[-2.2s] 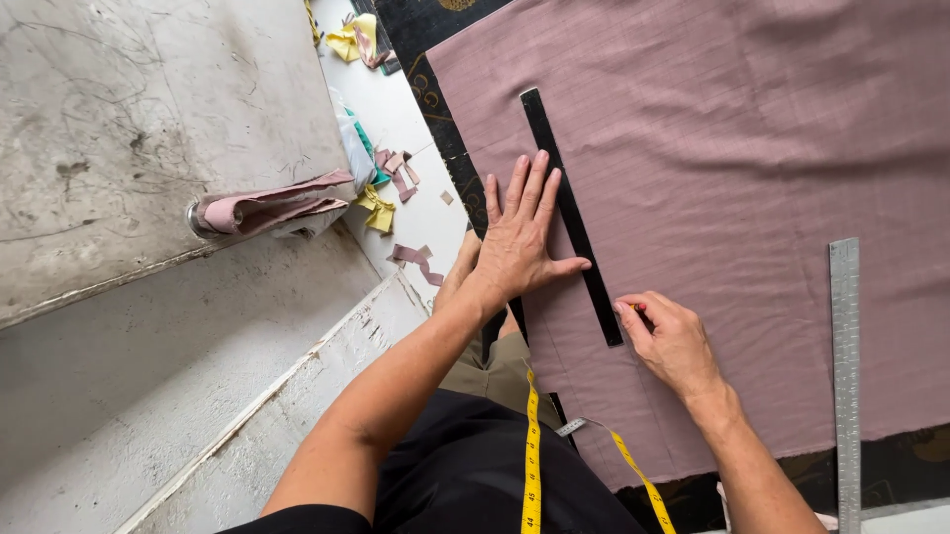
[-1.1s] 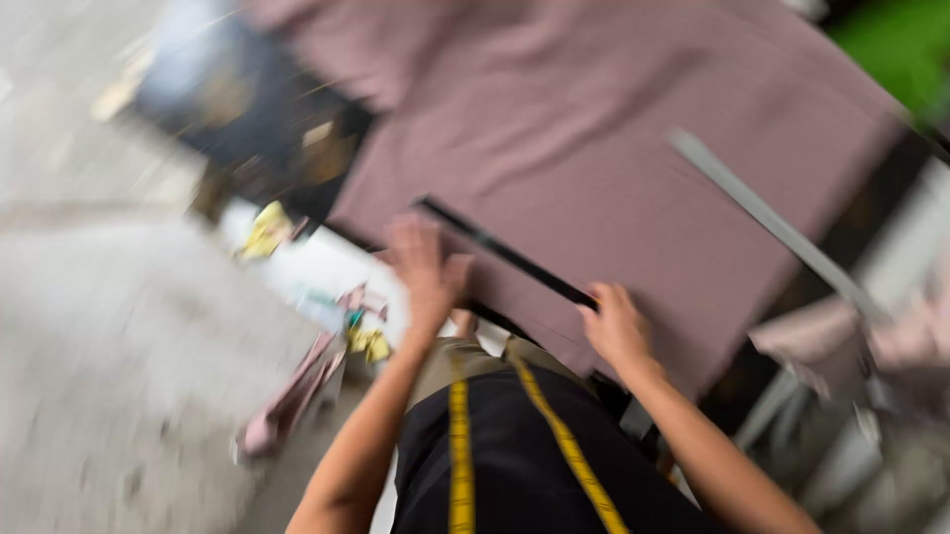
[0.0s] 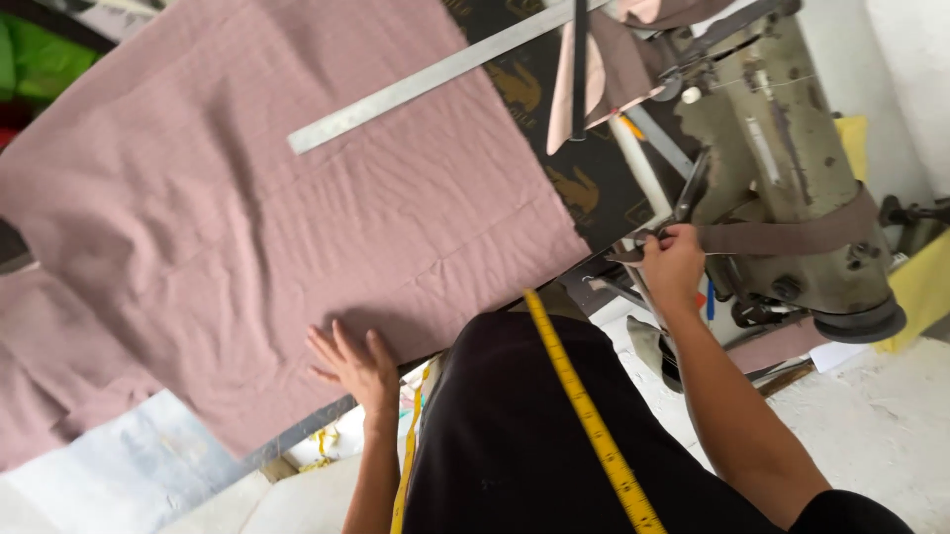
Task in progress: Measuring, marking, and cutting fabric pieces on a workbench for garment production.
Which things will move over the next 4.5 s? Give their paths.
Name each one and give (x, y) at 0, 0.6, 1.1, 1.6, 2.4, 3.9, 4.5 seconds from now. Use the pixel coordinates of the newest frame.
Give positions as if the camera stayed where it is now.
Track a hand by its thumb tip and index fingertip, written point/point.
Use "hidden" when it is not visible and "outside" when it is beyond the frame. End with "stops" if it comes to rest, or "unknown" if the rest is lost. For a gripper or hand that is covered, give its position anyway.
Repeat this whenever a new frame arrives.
metal tailor scissors: (686, 205) (664, 241) (659, 217) (621, 228) (624, 222) (572, 261) (538, 283)
left hand: (375, 332)/(337, 321) (398, 353)/(364, 337) (577, 314)/(592, 321) (585, 258)/(604, 260) (588, 249)/(597, 261) (594, 252)/(602, 266) (598, 250)/(605, 259)
right hand: (651, 239)/(668, 232) (648, 253)/(664, 276) (695, 237)/(718, 221) (669, 240)/(680, 209) (677, 233)/(680, 205) (614, 270)/(626, 242) (581, 292)/(591, 262)

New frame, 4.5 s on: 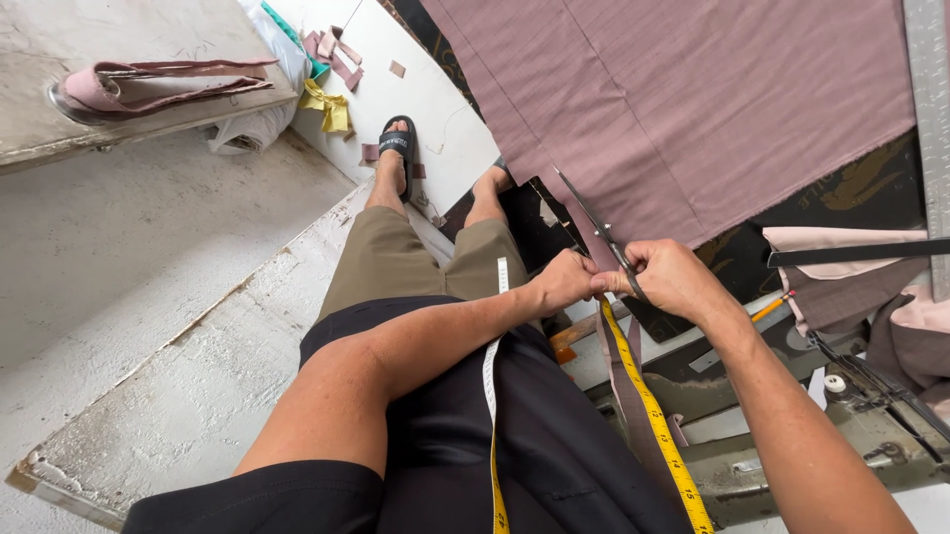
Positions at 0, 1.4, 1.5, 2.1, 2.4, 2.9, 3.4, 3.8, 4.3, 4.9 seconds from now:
metal tailor scissors: (603, 231) (556, 161) (548, 150) (529, 125) (519, 119) (499, 93) (461, 41) (455, 20) outside outside
narrow mauve fabric strip: (594, 245) (596, 251) (595, 248) (593, 240) (564, 225) (519, 168) (512, 154) (498, 135) (484, 116) (488, 114)
left hand: (614, 283)/(604, 292) (625, 284)/(609, 291) (624, 283)/(609, 291) (613, 292)/(597, 282) (495, 145)/(478, 113) (482, 105)/(472, 105) (474, 99)/(467, 105) (464, 87)/(459, 98) (471, 80)/(465, 90) (472, 92)/(459, 107)
right hand: (591, 285)/(626, 289) (544, 214)/(587, 224) (536, 202)/(580, 211) (518, 178)/(563, 193) (508, 177)/(556, 188) (485, 148)/(529, 159) (445, 103)/(492, 116) (452, 84)/(492, 94) (400, 30)/(453, 47) (385, 4)/(439, 18)

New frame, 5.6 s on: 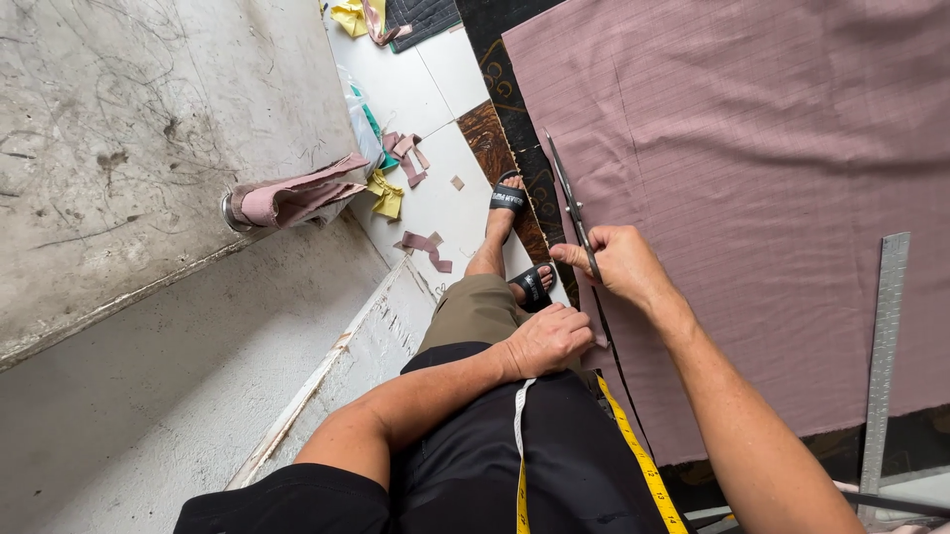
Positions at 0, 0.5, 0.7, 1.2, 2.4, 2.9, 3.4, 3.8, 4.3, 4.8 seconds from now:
metal tailor scissors: (573, 209) (580, 194) (605, 291) outside (742, 490) (739, 487) (730, 466) (727, 455) (723, 436) (718, 418)
narrow mauve fabric strip: (597, 344) (577, 336) (495, 266) hidden hidden hidden hidden hidden hidden hidden
left hand: (596, 340)/(578, 342) (548, 324)/(539, 324) (446, 248)/(442, 246) (643, 324)/(649, 323) (683, 470)/(682, 458) stops
right hand: (553, 250)/(588, 270) (579, 257)/(624, 254) (598, 349)/(635, 347) outside outside (730, 533)/outside (721, 511)/(742, 518) (715, 494)/(738, 504) (710, 480)/(730, 490) (706, 457)/(727, 469)

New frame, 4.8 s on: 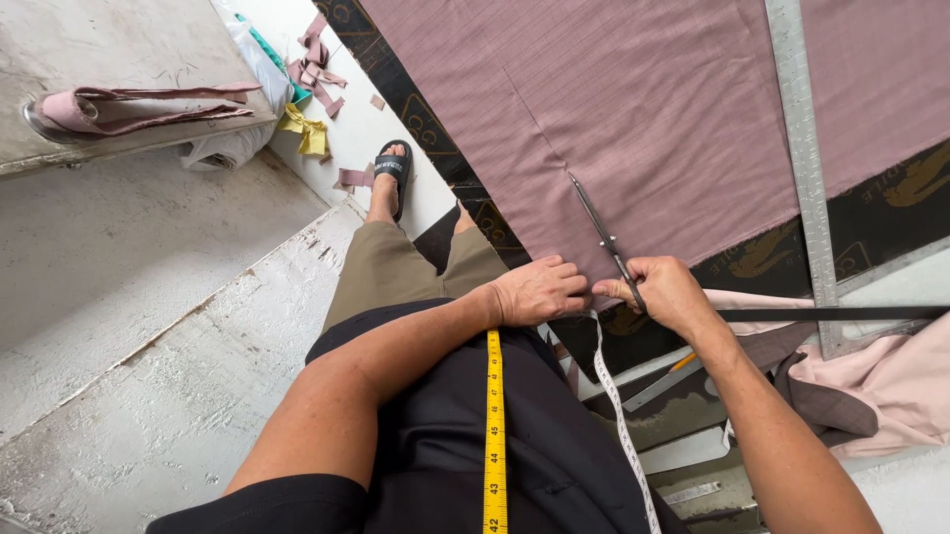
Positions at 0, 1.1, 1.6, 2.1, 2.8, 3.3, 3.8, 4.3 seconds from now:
metal tailor scissors: (607, 242) (577, 197) (558, 169) (544, 143) (524, 109) (501, 76) (481, 40) (461, 2)
left hand: (578, 307)/(574, 302) (521, 206)/(478, 119) (520, 204)/(476, 117) (519, 202)/(475, 117) (511, 190)/(466, 106) (468, 84)/outside stops
right hand: (598, 288)/(627, 298) (563, 248)/(596, 254) (542, 220)/(574, 226) (530, 195)/(564, 202) (508, 160)/(545, 175) (487, 135)/(524, 148) (466, 100)/(505, 113) (447, 62)/(487, 78)

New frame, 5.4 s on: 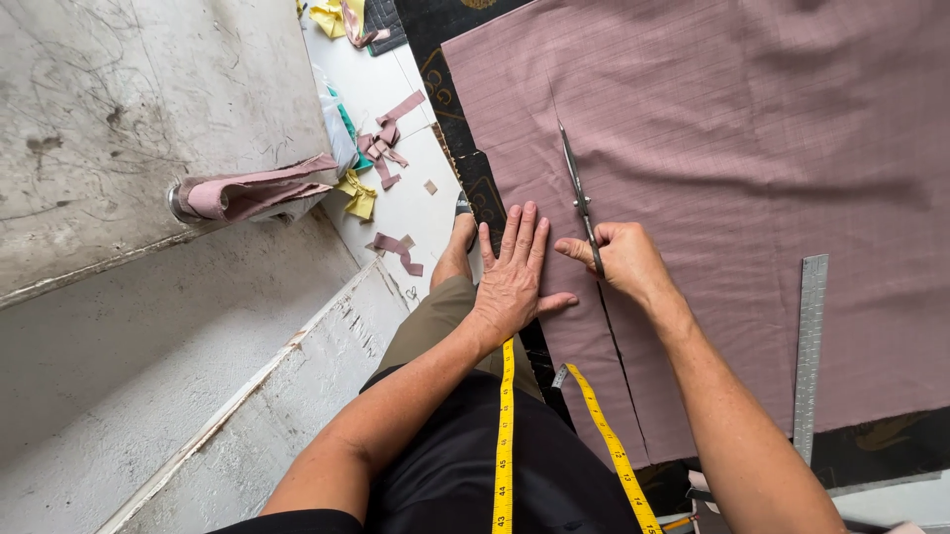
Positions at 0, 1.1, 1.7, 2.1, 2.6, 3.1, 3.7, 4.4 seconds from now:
metal tailor scissors: (582, 203) (448, 181) (461, 163) (485, 148) (457, 167) (481, 376) (608, 531) (645, 529)
wide mauve fabric strip: (572, 319) (572, 319) (572, 319) (572, 319) (572, 319) (572, 319) (590, 393) (578, 366)
left hand: (575, 303)/(547, 219) (499, 107)/(545, 88) (500, 111)/(549, 90) (497, 114)/(547, 91) (503, 116)/(552, 86) (498, 174)/(529, 160) (592, 396)/(621, 381) (578, 351)/(575, 339)
right hand: (556, 242)/(589, 264) (395, 193)/(380, 221) (406, 137)/(387, 174) (435, 122)/(411, 162) (390, 161)/(382, 203) (446, 350)/(416, 369) (591, 509)/(569, 521) (609, 466)/(625, 484)

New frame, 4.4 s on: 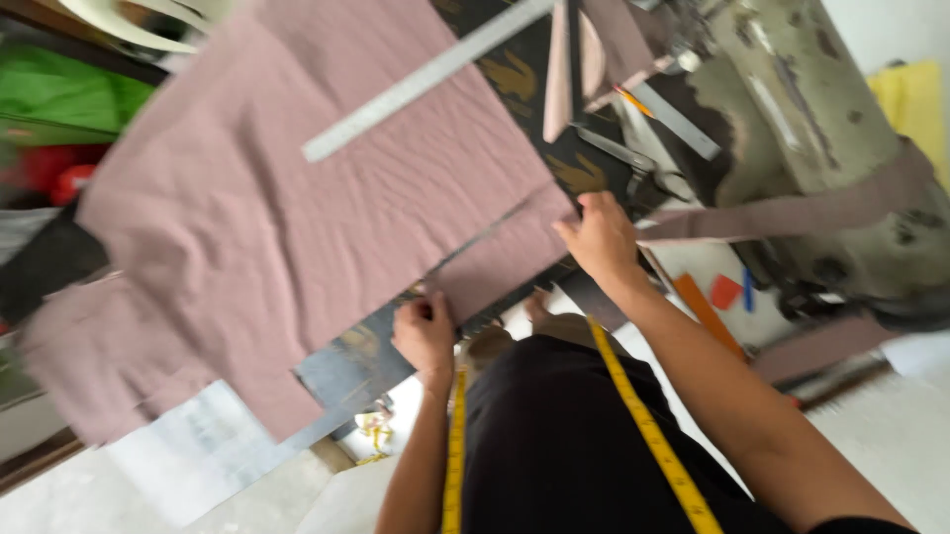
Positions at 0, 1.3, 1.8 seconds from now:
wide mauve fabric strip: (502, 255) (139, 322) (139, 322)
left hand: (440, 297)/(426, 307) (140, 375)/(139, 374) (262, 399)/(259, 389)
right hand: (562, 226)/(582, 201) (387, 322)/(388, 308) (409, 326)/(397, 299)

